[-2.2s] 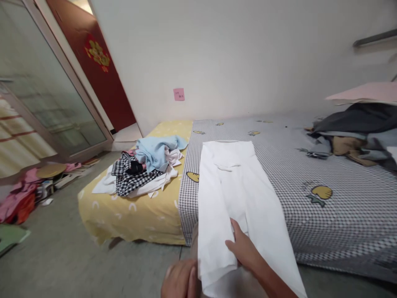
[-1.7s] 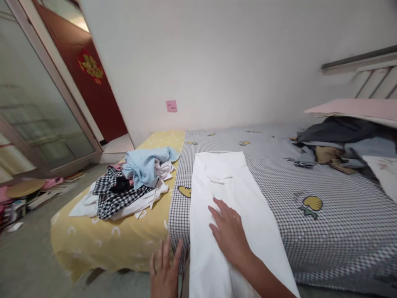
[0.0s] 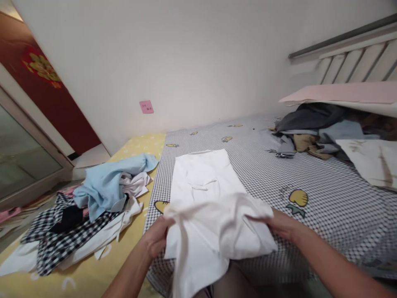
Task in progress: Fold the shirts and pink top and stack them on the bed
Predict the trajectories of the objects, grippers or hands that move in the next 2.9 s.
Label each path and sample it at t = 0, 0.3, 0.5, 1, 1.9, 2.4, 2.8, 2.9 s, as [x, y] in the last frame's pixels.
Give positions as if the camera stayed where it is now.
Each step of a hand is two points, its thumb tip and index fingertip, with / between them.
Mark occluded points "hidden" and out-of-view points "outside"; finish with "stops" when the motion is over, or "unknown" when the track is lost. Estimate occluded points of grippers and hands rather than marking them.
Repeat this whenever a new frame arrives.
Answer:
white collared shirt: [210, 211] [211, 207] [210, 205] [208, 204] [209, 200] [207, 201] [206, 204] [206, 204]
right hand: [247, 220]/[240, 215] [239, 203]/[234, 197] [238, 195]/[236, 192] [226, 201]/[220, 191] [207, 207]/[202, 205] [200, 205]/[197, 196] [222, 203]/[217, 190] [228, 206]/[221, 191]

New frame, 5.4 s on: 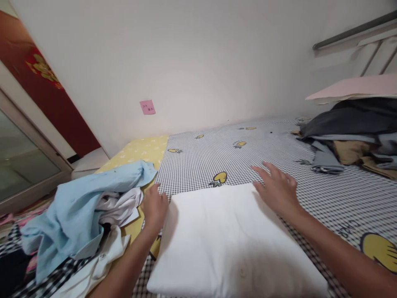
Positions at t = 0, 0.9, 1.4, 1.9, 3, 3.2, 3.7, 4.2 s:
white collared shirt: [226, 240] [222, 242] [219, 247] [222, 242] [214, 214] [229, 264] [232, 273] [235, 267]
left hand: [166, 193]/[165, 185] [190, 217]/[187, 203] outside outside/[200, 284] [150, 228]/[145, 208] [179, 257]/[166, 229] [169, 240]/[156, 228] [160, 244]/[154, 216]
right hand: [254, 178]/[250, 168] [235, 202]/[231, 191] outside/[193, 257] [187, 270]/[179, 253] [262, 196]/[253, 174] [285, 289]/[279, 252] [298, 232]/[284, 233] [300, 229]/[295, 197]

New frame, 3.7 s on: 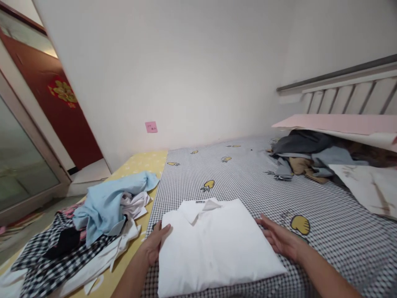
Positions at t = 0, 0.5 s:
left hand: [171, 223]/[160, 221] [164, 229]/[159, 210]
right hand: [255, 216]/[250, 221] [259, 216]/[258, 195]

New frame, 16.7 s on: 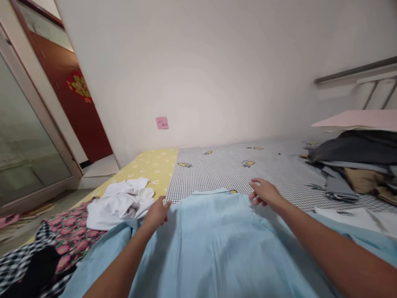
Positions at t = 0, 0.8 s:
light blue shirt: [217, 248] [227, 263]
left hand: [170, 202]/[168, 201] [178, 204]/[177, 200]

